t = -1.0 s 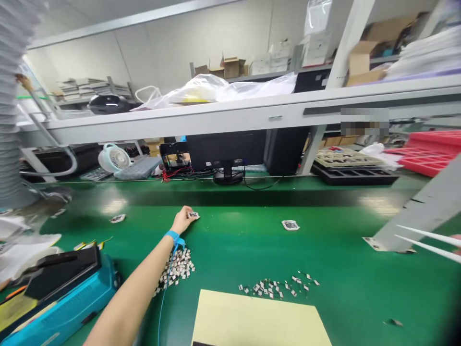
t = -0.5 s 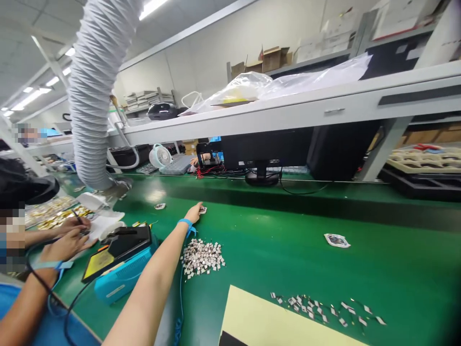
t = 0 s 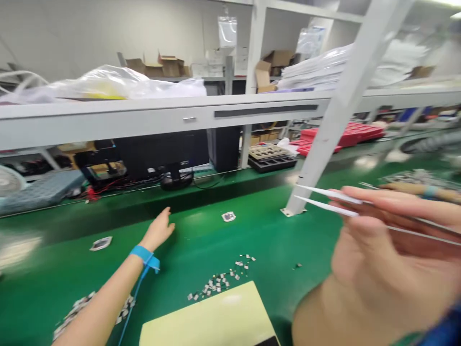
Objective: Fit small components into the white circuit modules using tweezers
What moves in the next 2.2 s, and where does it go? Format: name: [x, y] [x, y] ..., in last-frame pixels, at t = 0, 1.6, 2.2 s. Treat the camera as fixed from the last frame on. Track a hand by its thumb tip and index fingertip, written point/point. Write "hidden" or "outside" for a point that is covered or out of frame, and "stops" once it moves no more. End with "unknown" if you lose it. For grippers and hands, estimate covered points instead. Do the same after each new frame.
white-tipped metal tweezers: [393, 219] [252, 294] [236, 292]
white circuit module: [228, 216] [178, 242] [169, 271]
left hand: [173, 223]/[169, 209] [184, 263]/[181, 266] [189, 293]/[162, 303]
right hand: [346, 204]/[383, 200] [199, 302]/[199, 288] [201, 298]/[195, 289]

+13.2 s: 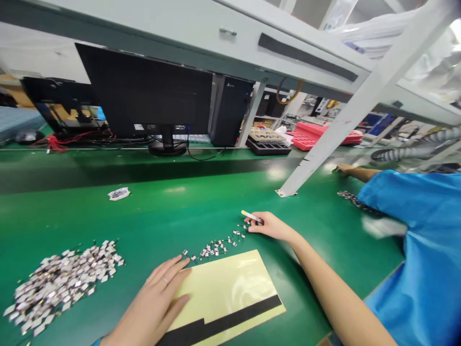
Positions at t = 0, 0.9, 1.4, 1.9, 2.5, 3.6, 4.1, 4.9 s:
white-tipped metal tweezers: [254, 218] [237, 234] [225, 251] [236, 234] [230, 234] [234, 233] [235, 230] [237, 230]
left hand: [189, 299]/[194, 272] [196, 255]/[198, 250] [199, 261]/[203, 262] [200, 261]/[208, 262] [196, 256]/[209, 246] [195, 259]/[210, 250] [204, 268]/[210, 244] [194, 252]/[198, 252]
right hand: [247, 229]/[245, 224] [230, 250]/[230, 240] [227, 249]/[222, 253] [230, 238]/[233, 240] [225, 247]/[220, 234] [231, 236]/[227, 239] [234, 231]/[228, 232] [233, 231]/[231, 232]

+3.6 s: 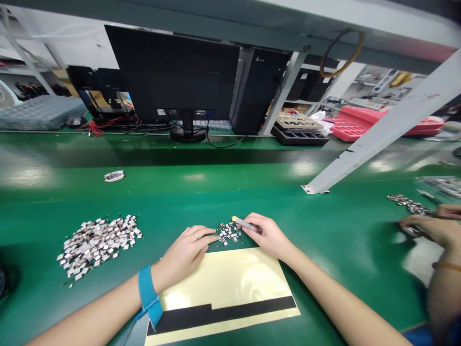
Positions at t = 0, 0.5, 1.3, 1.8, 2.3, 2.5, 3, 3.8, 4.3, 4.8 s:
white-tipped metal tweezers: [248, 225] [249, 222] [252, 222] [251, 234] [250, 235] [251, 234] [253, 230] [248, 234] [248, 236] [252, 230]
left hand: [205, 244]/[220, 238] [213, 253]/[221, 232] [204, 237]/[209, 237] [201, 232]/[206, 231] [201, 231]/[206, 231] [201, 231]/[205, 230] [203, 236]/[207, 237] [205, 238]/[207, 242] [204, 236]/[208, 237] [201, 235]/[203, 235]
right hand: [244, 227]/[240, 230] [247, 223]/[241, 223] [247, 223]/[244, 223] [246, 232]/[240, 234] [253, 233]/[241, 234] [254, 232]/[243, 233] [248, 228]/[245, 231] [241, 237]/[241, 235] [246, 234]/[242, 237] [251, 230]/[247, 231]

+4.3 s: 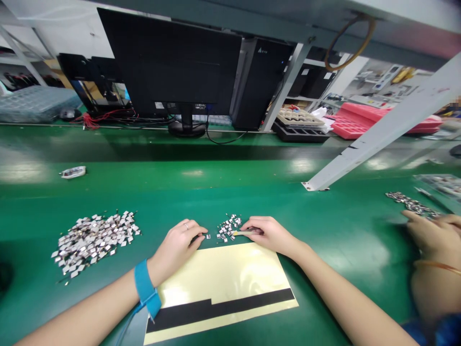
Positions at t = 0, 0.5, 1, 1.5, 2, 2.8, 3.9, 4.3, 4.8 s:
white-tipped metal tweezers: [249, 233] [252, 226] [226, 279] [232, 267] [230, 264] [230, 268] [227, 270] [231, 266] [232, 265]
tiny silver wired component: [207, 235] [204, 232] [221, 259] [224, 258] [225, 256] [225, 259] [221, 264] [224, 260] [224, 260]
left hand: [204, 233]/[208, 233] [201, 231]/[203, 231] [218, 256]/[221, 259] [219, 258]/[221, 260] [218, 255]/[221, 257] [217, 259]/[220, 262] [217, 261]/[217, 266] [215, 258]/[215, 263] [215, 259]/[213, 264]
right hand: [247, 230]/[242, 233] [251, 226]/[247, 227] [219, 272]/[219, 267] [230, 262]/[224, 257] [230, 259]/[226, 255] [229, 262]/[227, 258] [226, 266]/[224, 265] [230, 261]/[226, 262] [228, 262]/[226, 260]

